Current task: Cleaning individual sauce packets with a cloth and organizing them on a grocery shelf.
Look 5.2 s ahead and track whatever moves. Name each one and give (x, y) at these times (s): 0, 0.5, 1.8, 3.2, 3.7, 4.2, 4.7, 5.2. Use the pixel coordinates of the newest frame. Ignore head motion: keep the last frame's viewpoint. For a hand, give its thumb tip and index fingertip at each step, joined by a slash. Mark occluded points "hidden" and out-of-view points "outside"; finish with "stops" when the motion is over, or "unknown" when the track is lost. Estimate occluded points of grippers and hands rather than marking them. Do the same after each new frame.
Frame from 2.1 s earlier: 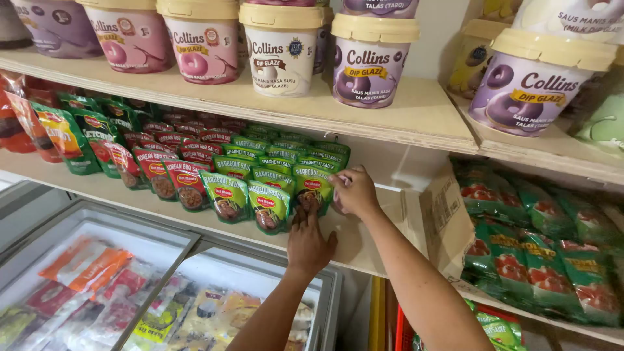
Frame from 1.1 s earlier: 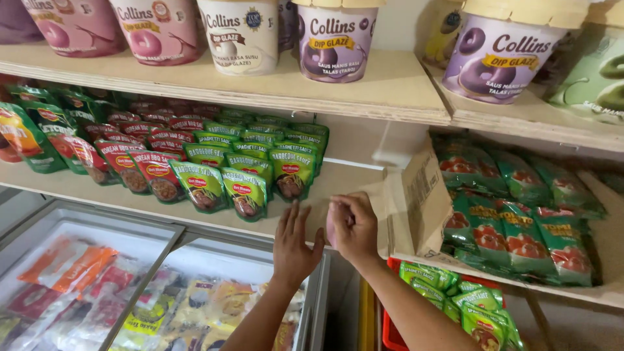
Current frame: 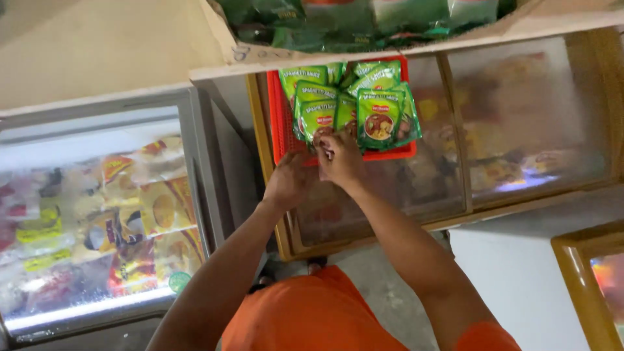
pink cloth: (327, 152) (330, 157) (372, 94) (341, 141) (345, 139) (330, 154) (326, 162) (333, 136)
green spaghetti sauce pouch: (316, 115) (333, 112) (344, 105) (323, 108) (326, 112) (317, 106) (316, 113) (315, 138)
left hand: (311, 174)/(313, 168) (322, 137)/(311, 126) (312, 106)/(320, 112) (311, 98)/(320, 92) (314, 104)/(320, 100) (297, 97)/(315, 93) (282, 98)/(313, 94) (280, 102)/(321, 110)
right hand: (318, 148)/(323, 138) (329, 146)/(331, 138) (376, 95)/(364, 88) (347, 113)/(340, 123) (352, 110)/(347, 126) (322, 139)/(327, 139) (321, 144)/(322, 144) (319, 126)/(322, 125)

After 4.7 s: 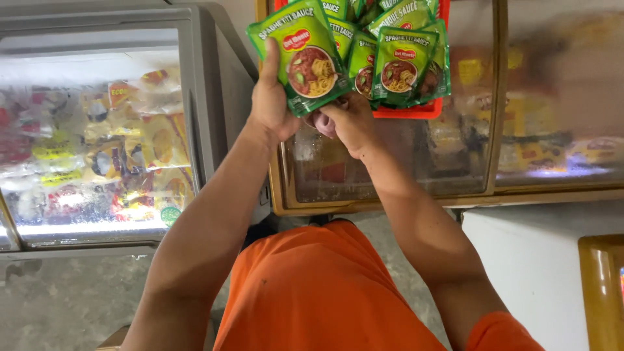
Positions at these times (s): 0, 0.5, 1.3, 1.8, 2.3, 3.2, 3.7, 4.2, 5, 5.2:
pink cloth: (324, 123) (330, 92) (337, 88) (194, 67) (125, 27) outside outside outside outside outside
green spaghetti sauce pouch: (300, 56) (291, 85) (243, 93) (72, 29) outside outside outside outside outside outside
left hand: (276, 39)/(315, 39) (271, 43)/(319, 59) (200, 58)/(273, 28) (77, 6)/outside outside (58, 47)/outside outside outside outside outside
right hand: (321, 102)/(322, 102) (315, 77)/(319, 77) (331, 64)/(327, 53) (172, 60)/(167, 40) (103, 14)/(99, 3) outside outside outside (28, 4)/outside (29, 8)/outside

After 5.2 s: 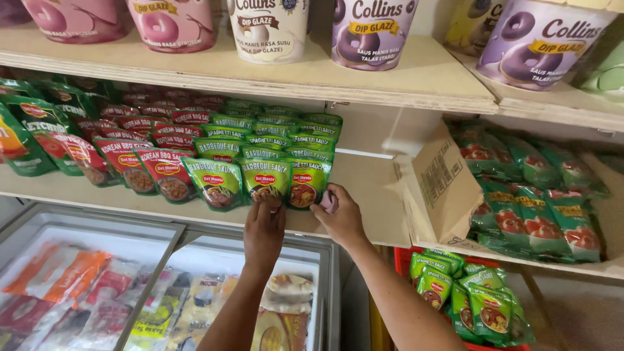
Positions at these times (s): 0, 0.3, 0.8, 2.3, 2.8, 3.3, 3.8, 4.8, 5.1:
pink cloth: (329, 202) (333, 200) (337, 203) (432, 295) (443, 306) (456, 254) (460, 264) (452, 309) (454, 316)
green spaghetti sauce pouch: (434, 289) (434, 289) (434, 289) (434, 289) (424, 263) (438, 273) (444, 265) stops
left hand: (282, 208)/(277, 203) (281, 208)/(278, 205) (282, 213)/(279, 212) (426, 300)/(418, 276) (431, 278)/(411, 270) (443, 277)/(433, 267) (436, 269)/(452, 276) (445, 263)/(449, 264) (446, 262)/(446, 261)
right hand: (312, 206)/(325, 187) (318, 204)/(331, 185) (322, 202)/(335, 187) (433, 291)/(435, 285) (446, 293)/(444, 286) (458, 267)/(451, 251) (469, 266)/(458, 253) (453, 291)/(449, 288) (454, 294)/(450, 297)

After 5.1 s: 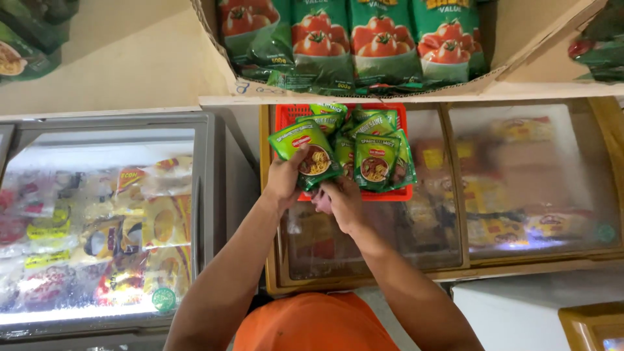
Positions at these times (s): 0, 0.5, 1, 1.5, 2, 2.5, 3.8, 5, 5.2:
pink cloth: (323, 202) (327, 191) (330, 197) hidden hidden hidden hidden (179, 71) (176, 75)
green spaghetti sauce pouch: (305, 153) (305, 154) (308, 159) (333, 174) (331, 173) (328, 167) (152, 145) (166, 5) outside
left hand: (308, 145)/(315, 143) (304, 147)/(312, 146) (316, 164)/(321, 155) (321, 193)/(321, 162) (308, 193)/(308, 159) (299, 183)/(298, 156) (170, 171)/(174, 144) (178, 31)/outside (175, 16)/outside
right hand: (325, 179)/(321, 183) (329, 176)/(327, 182) (334, 181)/(332, 176) (352, 154)/(343, 156) (353, 151)/(348, 149) (359, 151)/(353, 155) (143, 117)/(146, 103) (177, 72)/(180, 52) (169, 79)/(170, 55)

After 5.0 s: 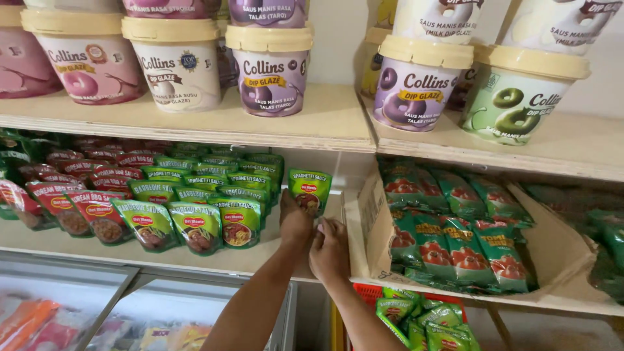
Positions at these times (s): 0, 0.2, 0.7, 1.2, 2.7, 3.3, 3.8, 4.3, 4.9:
pink cloth: (320, 228) (319, 230) (317, 236) (314, 242) hidden (400, 325) (389, 316) (379, 307) (375, 334)
green spaghetti sauce pouch: (309, 191) (303, 184) (300, 179) (298, 178) (279, 165) hidden hidden hidden hidden
green spaghetti sauce pouch: hidden hidden hidden hidden (371, 301) (369, 312) (363, 320) (371, 319) (362, 298)
left hand: (314, 205)/(284, 185) (310, 196)/(280, 179) (307, 193)/(279, 182) (305, 196)/(278, 181) (362, 341)/(351, 327) (329, 291)/(347, 297) (362, 300)/(380, 311) (359, 287)/(385, 298) (346, 288)/(361, 294)
right hand: (320, 229)/(323, 218) (316, 232)/(319, 219) (313, 235)/(317, 220) (311, 245)/(314, 227) (371, 319)/(387, 314) (389, 291)/(386, 300) (375, 329)/(367, 305) (382, 310)/(374, 297) (379, 316)/(377, 316)

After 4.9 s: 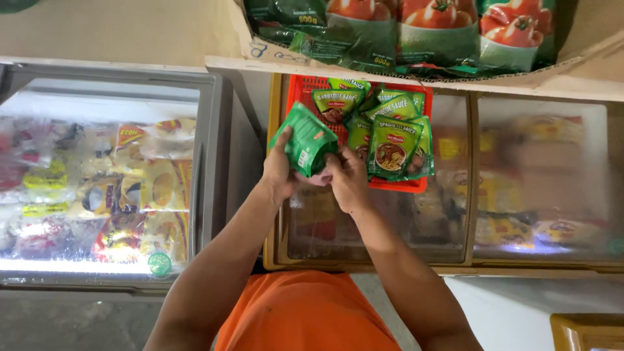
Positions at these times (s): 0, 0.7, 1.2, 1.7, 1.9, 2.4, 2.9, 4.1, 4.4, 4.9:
pink cloth: (318, 177) (312, 197) (329, 178) (343, 193) (330, 119) (335, 138) (339, 153) (326, 149) (322, 148) (356, 162)
green spaghetti sauce pouch: (305, 139) (313, 138) (311, 130) (300, 139) (314, 157) (315, 145) (320, 160) (311, 152) (312, 147) (327, 148)
left hand: (286, 128)/(309, 133) (312, 135)/(317, 135) (312, 131)/(317, 128) (285, 127)/(304, 128) (301, 136)/(316, 139) (290, 129)/(309, 141) (313, 148)/(334, 150) (316, 151)/(326, 154) (312, 148)/(324, 149) (313, 150)/(326, 146)
right hand: (325, 159)/(323, 159) (313, 169)/(307, 172) (334, 153)/(329, 146) (331, 165)/(331, 160) (336, 136)/(336, 115) (339, 154)/(331, 144) (346, 139)/(347, 149) (318, 172)/(325, 155) (323, 165)/(326, 165) (358, 131)/(352, 143)

